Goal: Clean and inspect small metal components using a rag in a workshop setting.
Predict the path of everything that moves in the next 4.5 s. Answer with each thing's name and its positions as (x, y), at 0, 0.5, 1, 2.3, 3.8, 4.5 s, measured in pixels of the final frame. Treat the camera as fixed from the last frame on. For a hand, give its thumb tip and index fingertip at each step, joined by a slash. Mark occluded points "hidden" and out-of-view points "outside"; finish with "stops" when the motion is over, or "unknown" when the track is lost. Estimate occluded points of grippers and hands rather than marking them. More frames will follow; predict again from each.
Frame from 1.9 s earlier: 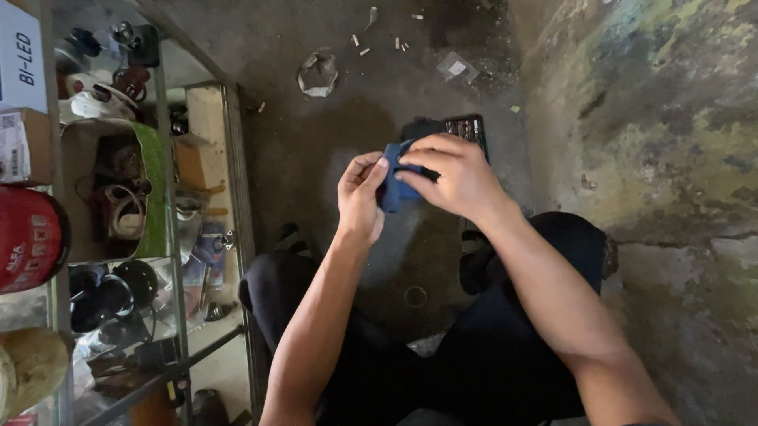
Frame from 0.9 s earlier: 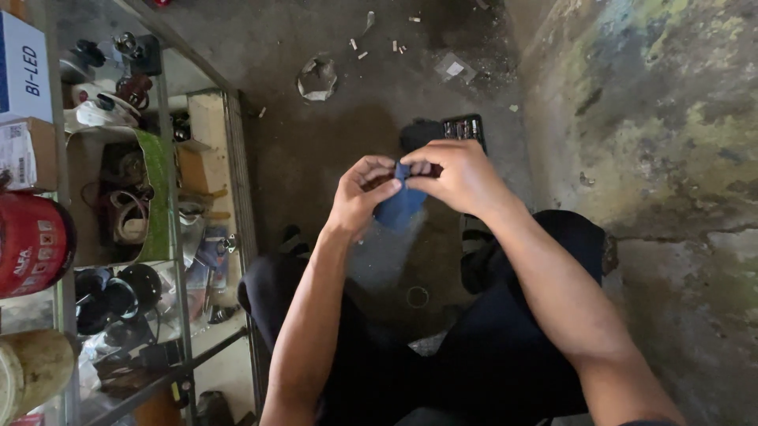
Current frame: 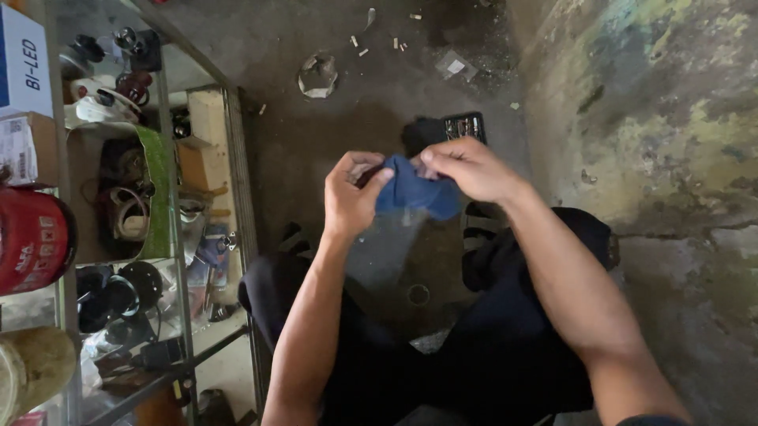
blue rag: (412, 189) (400, 193) (398, 193) (394, 183) stops
left hand: (389, 171)/(382, 160) (388, 180)/(378, 176) (386, 182)/(377, 171) (388, 175)/(382, 161) (389, 176)/(400, 169) (360, 161)/(383, 152)
right hand: (426, 159)/(414, 168) (407, 176)/(398, 170) (407, 175)/(399, 172) (403, 167)/(406, 155) (406, 179)/(401, 168) (423, 162)/(423, 138)

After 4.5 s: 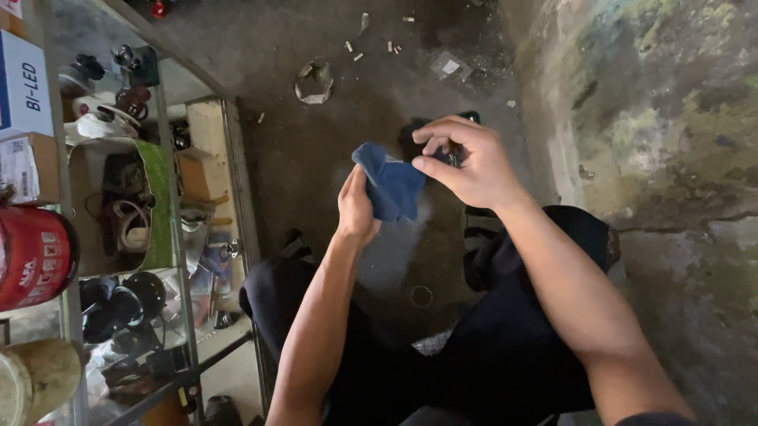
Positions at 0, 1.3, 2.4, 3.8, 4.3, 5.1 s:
blue rag: (390, 182) (384, 181) (398, 190) (394, 181) (395, 176) (342, 165)
left hand: (359, 164)/(381, 154) (359, 166)/(387, 158) (391, 176)/(402, 184) (365, 166)/(398, 160) (381, 167)/(403, 166) (308, 164)/(334, 139)
right hand: (419, 162)/(418, 139) (394, 187)/(390, 170) (405, 189)/(398, 166) (393, 190)/(389, 166) (409, 176)/(413, 158) (472, 171)/(476, 169)

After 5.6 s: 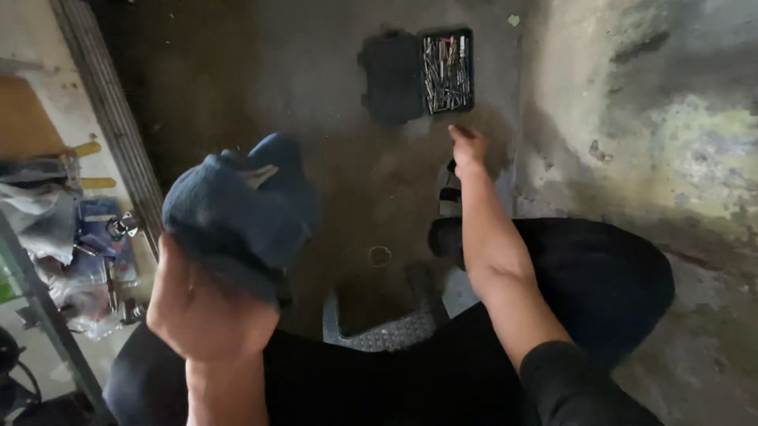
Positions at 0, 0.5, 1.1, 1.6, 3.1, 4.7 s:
blue rag: (240, 213) (256, 200) (154, 211) (122, 270) (253, 237) (281, 263)
left hand: (156, 237)/(205, 168) (184, 213)/(234, 179) (22, 302)/(125, 198) (181, 314)/(97, 302) (216, 247)/(235, 211) (264, 255)/(243, 235)
right hand: (450, 126)/(452, 126) (460, 111)/(470, 106) (374, 178)/(376, 166) (343, 178)/(331, 176) (348, 200)/(342, 197) unknown

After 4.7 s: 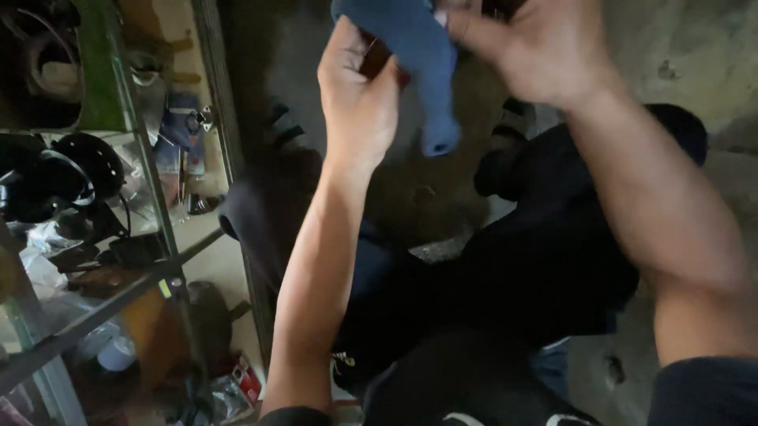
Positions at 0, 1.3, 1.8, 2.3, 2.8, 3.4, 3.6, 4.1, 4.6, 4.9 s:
blue rag: (417, 53) (410, 41) (445, 66) (427, 97) (424, 89) (431, 73) (382, 44) (448, 74) (413, 77) (419, 61)
small dark red component: (377, 57) hidden hidden hidden hidden hidden hidden (415, 91) hidden hidden
thin metal bit: hidden (427, 8) hidden hidden hidden hidden outside (468, 5) (437, 30) hidden
left hand: (404, 47)/(400, 12) (400, 51)/(407, 31) (418, 40)/(437, 31) (413, 55)/(435, 58) (398, 38)/(425, 39) (398, 40)/(412, 32) (333, 21)/(348, 13) (400, 45)/(417, 32) (413, 54)/(424, 17) (412, 37)/(429, 9)

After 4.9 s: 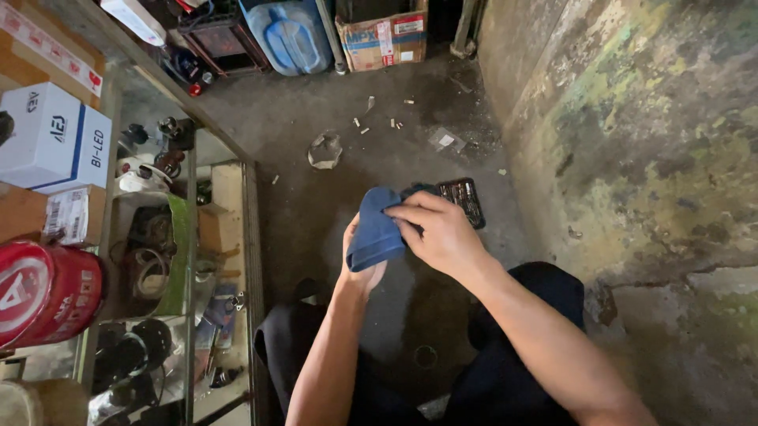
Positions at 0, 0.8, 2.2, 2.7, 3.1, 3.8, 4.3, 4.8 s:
blue rag: (375, 230) (375, 231) (368, 232) (381, 233) (374, 233) (377, 234) (391, 256) (384, 251)
left hand: (373, 218)/(381, 204) (367, 224)/(369, 212) (358, 219)/(365, 212) (382, 226)/(382, 212) (375, 226)/(375, 214) (368, 229)/(373, 210) (385, 235)/(393, 222) (376, 231)/(376, 219)
right hand: (398, 224)/(389, 211) (398, 226)/(391, 213) (392, 226)/(386, 221) (397, 218)/(400, 221) (393, 228)/(388, 231) (392, 229)/(391, 223) (400, 227)/(396, 215) (394, 236)/(395, 224)

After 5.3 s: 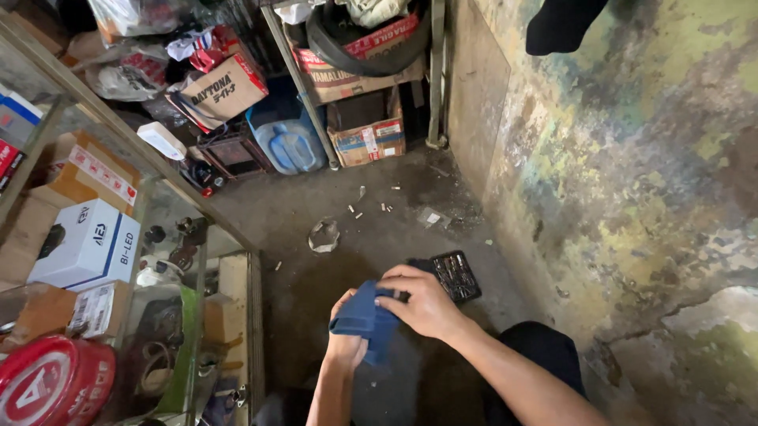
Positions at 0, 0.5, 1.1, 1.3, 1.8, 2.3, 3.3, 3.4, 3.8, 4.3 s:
blue rag: (368, 317) (376, 325) (364, 316) (366, 315) (356, 295) (371, 297) (378, 303) (375, 300) stops
left hand: (364, 298)/(365, 299) (370, 297)/(379, 293) (358, 293)/(362, 287) (359, 294)/(362, 286) (350, 275)/(362, 271) (370, 291)/(373, 278) (372, 291)/(373, 280) (370, 293)/(372, 281) (362, 287)/(364, 276) (363, 290)/(366, 279)
right hand: (379, 303)/(379, 289) (387, 301)/(389, 289) (383, 305)/(389, 296) (384, 303)/(388, 294) (383, 287)/(388, 280) stops

